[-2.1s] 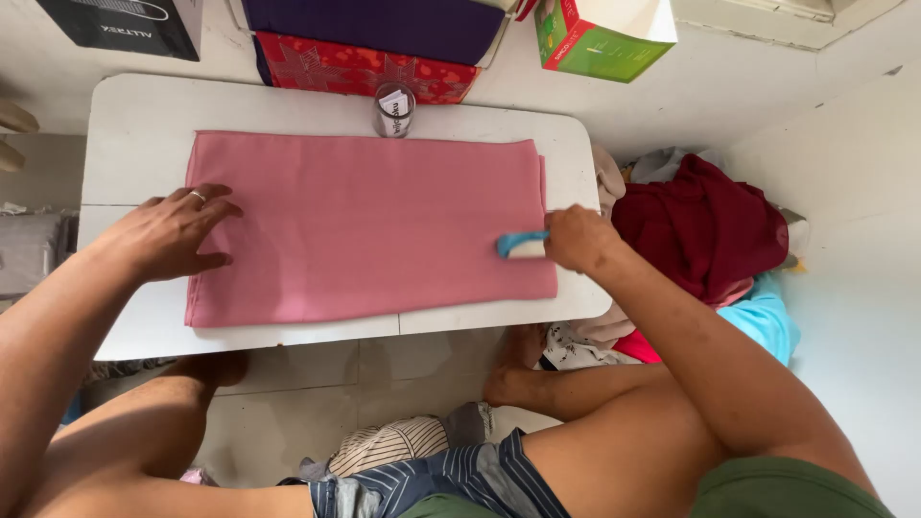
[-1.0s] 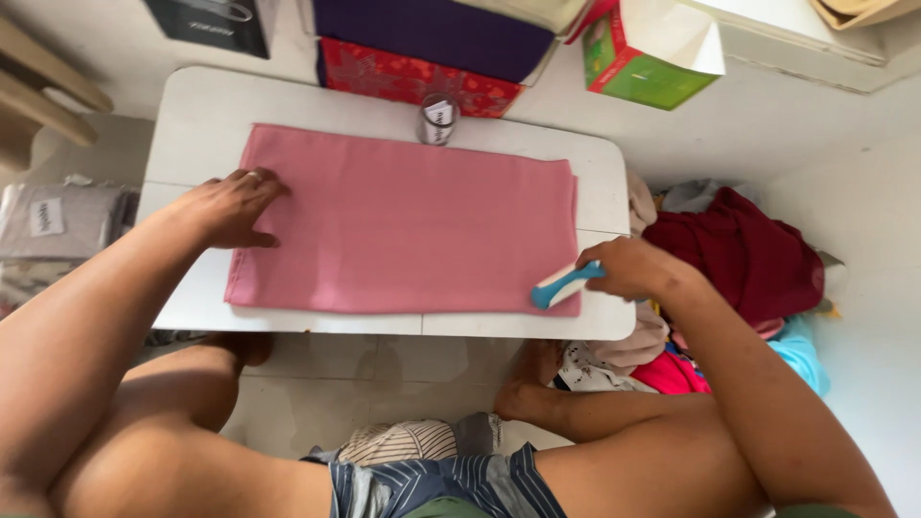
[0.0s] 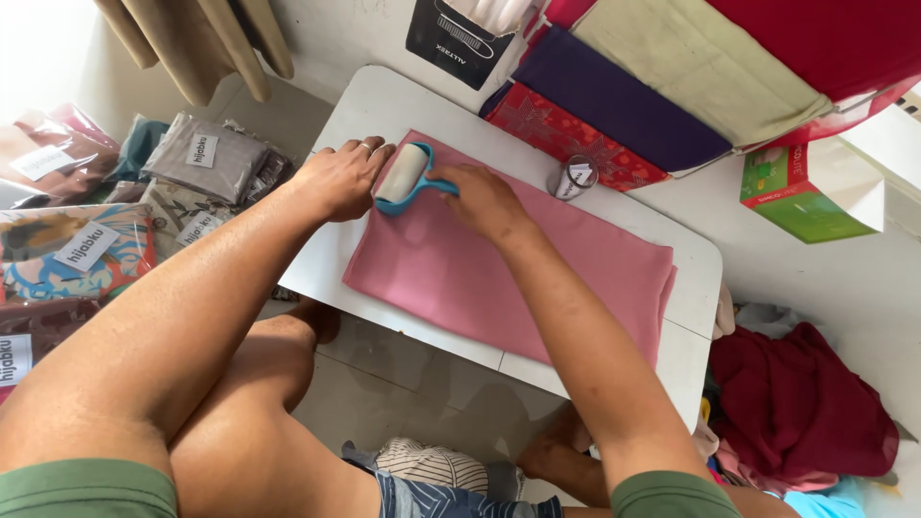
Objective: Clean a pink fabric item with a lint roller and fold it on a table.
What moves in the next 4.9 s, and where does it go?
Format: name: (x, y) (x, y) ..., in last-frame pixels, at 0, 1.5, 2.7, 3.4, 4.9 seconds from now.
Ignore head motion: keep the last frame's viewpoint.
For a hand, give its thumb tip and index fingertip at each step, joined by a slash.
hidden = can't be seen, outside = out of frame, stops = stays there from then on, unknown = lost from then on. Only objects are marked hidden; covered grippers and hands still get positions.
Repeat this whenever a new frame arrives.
blue-handled lint roller: (412, 180) (506, 197) (687, 303) (495, 276) (648, 361)
left hand: (362, 193)/(387, 149) (378, 214)/(387, 199) (382, 240)/(394, 221) (376, 208)/(384, 198) (374, 256)/(385, 251)
right hand: (444, 197)/(428, 178) (538, 207)/(519, 193) (726, 323)/(703, 300) (533, 292)/(507, 275) (686, 383)/(661, 358)

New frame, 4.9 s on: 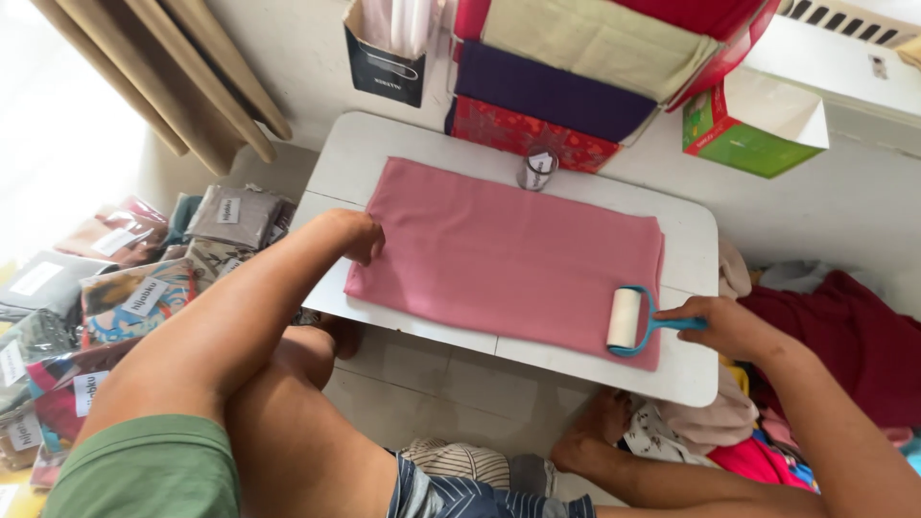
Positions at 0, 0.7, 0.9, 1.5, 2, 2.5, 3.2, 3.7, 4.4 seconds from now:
blue-handled lint roller: (639, 322) (674, 330) (655, 316) (479, 299) (401, 285) (378, 289) (471, 310) (693, 331) (787, 105)
left hand: (363, 264)/(375, 259) (340, 304)/(349, 295) (352, 280)/(358, 292) (365, 278)/(363, 270) (357, 258)/(357, 257) (361, 234)/(368, 234) (342, 282)/(358, 262) (343, 270)/(354, 259) (364, 316)/(390, 277)
right hand: (680, 337)/(652, 317) (711, 343)/(686, 320) (695, 337)/(673, 311) (508, 311)/(482, 301) (427, 293)/(402, 289) (416, 302)/(388, 292) (499, 327)/(477, 313) (724, 332)/(693, 331) (796, 137)/(827, 111)

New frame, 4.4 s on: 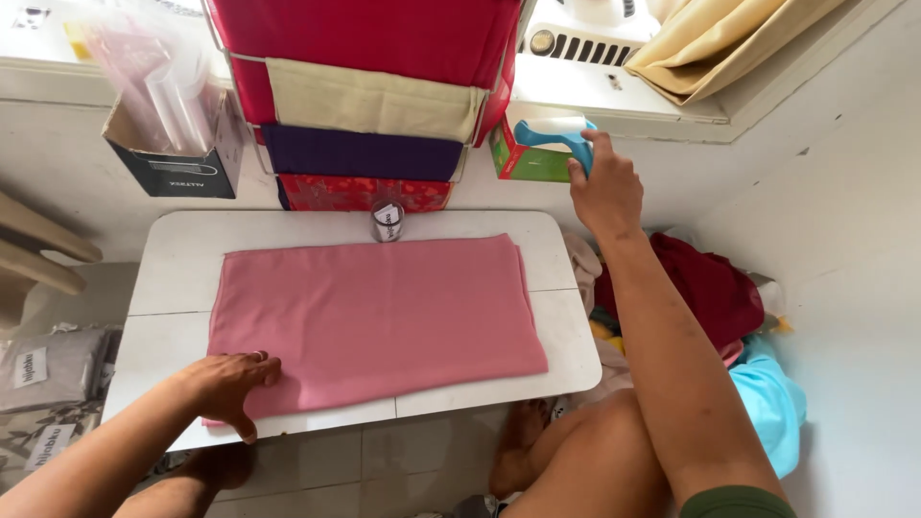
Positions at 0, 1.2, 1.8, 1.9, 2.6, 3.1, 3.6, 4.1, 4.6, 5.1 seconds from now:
pink folded fabric: (374, 322) (379, 300) (385, 354) (389, 346) (383, 338) (382, 332) (382, 333) (378, 324) (369, 325) (369, 325)
blue-handled lint roller: (561, 137) (567, 155) stops
left hand: (246, 443)/(267, 387) (204, 367)/(208, 364) (220, 283)/(223, 281) (231, 277)/(237, 276) (285, 321)/(293, 281) (297, 327)/(285, 271) (292, 334)/(277, 273) (283, 331)/(273, 263) (269, 409)/(280, 321) (233, 336)/(237, 287)
right hand: (572, 164)/(585, 139) (559, 319)/(554, 326) (543, 263)/(538, 264) (534, 259)/(529, 259) (479, 302)/(471, 261) (470, 308)/(473, 258) (479, 313)/(484, 260) (476, 307)/(483, 251) (489, 375)/(464, 300) (489, 236)/(506, 238)

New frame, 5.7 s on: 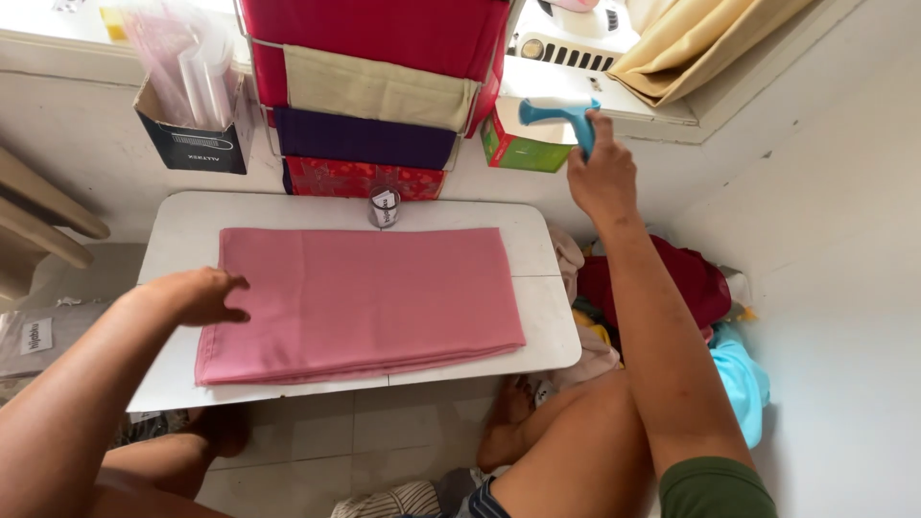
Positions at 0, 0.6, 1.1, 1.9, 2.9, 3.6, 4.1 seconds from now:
blue-handled lint roller: (566, 115) (499, 288) (491, 224) (495, 259) (347, 334) (295, 325) (285, 328)
left hand: (246, 317)/(249, 281) (274, 286)/(261, 251) (291, 310)/(275, 275) (273, 329)/(258, 284) (218, 364)/(231, 309) (197, 329)/(206, 307) (230, 337)/(230, 301)
right hand: (578, 146)/(587, 117) (518, 289)/(519, 269) (502, 245)/(506, 228) (511, 287)/(509, 262) (383, 331)/(356, 321) (327, 325)/(301, 313) (319, 331)/(296, 318)

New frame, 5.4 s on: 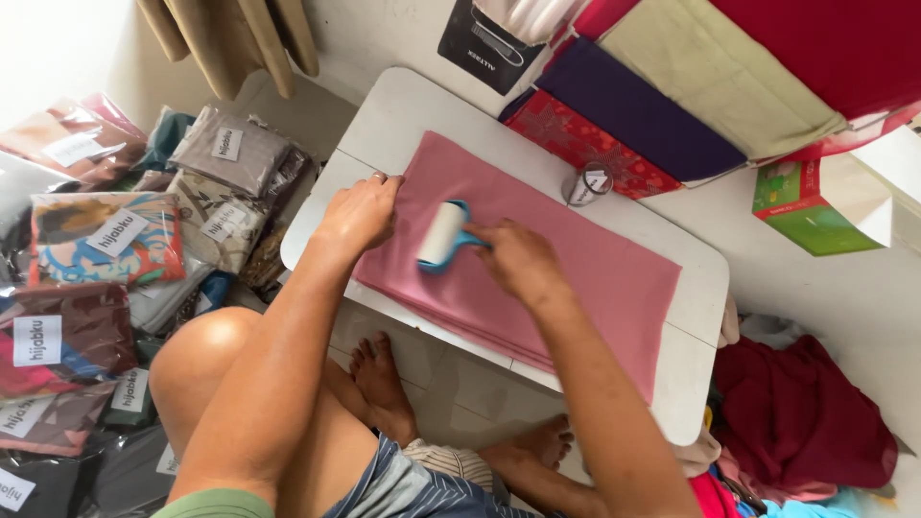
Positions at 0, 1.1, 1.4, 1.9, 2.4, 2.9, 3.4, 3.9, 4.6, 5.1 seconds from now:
blue-handled lint roller: (450, 237) (429, 165) (456, 170) (490, 188) (683, 300) (657, 302) (657, 323) (669, 275) (645, 400) (605, 345)
left hand: (386, 221)/(392, 186) (431, 291)/(433, 269) (433, 285)/(435, 250) (427, 242)/(436, 221) (427, 244)/(431, 204) (423, 266)/(437, 207) (419, 270)/(433, 209) (418, 272)/(433, 212) (388, 268)/(385, 255) (370, 270)/(366, 258)
right hand: (480, 252)/(464, 230) (463, 170)/(445, 152) (486, 177)/(471, 157) (521, 207)/(511, 182) (713, 317)/(705, 294) (659, 334)/(672, 312) (656, 354)/(666, 335) (669, 306)/(680, 287) (659, 430)/(665, 403) (633, 363)/(624, 337)

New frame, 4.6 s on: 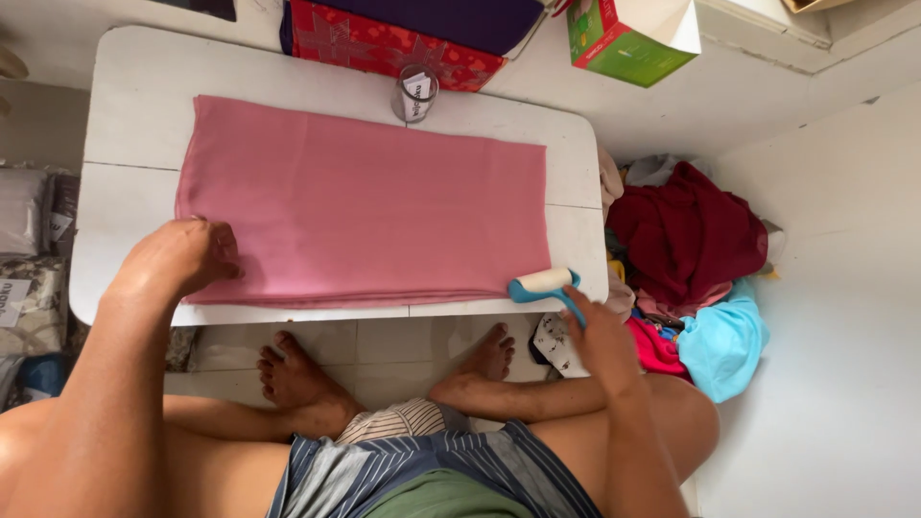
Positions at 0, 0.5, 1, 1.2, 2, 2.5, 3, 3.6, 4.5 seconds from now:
blue-handled lint roller: (548, 288) (489, 255) (216, 266) (278, 262) (421, 221) (532, 217) (237, 185) (194, 174) (305, 142)
left hand: (234, 269)/(227, 256) (220, 279)/(212, 267) (222, 202)/(208, 181) (221, 203)/(206, 183) (224, 249)/(211, 233) (213, 222)/(205, 205) (172, 191)/(173, 161) (167, 186)/(160, 151) (230, 216)/(219, 157)
right hand: (566, 310)/(566, 283) (518, 261)/(504, 239) (254, 271)/(234, 246) (306, 269)/(283, 246) (459, 233)/(442, 208) (561, 230)/(556, 205) (281, 187)/(260, 162) (237, 182)/(215, 158) (348, 157)/(327, 129)

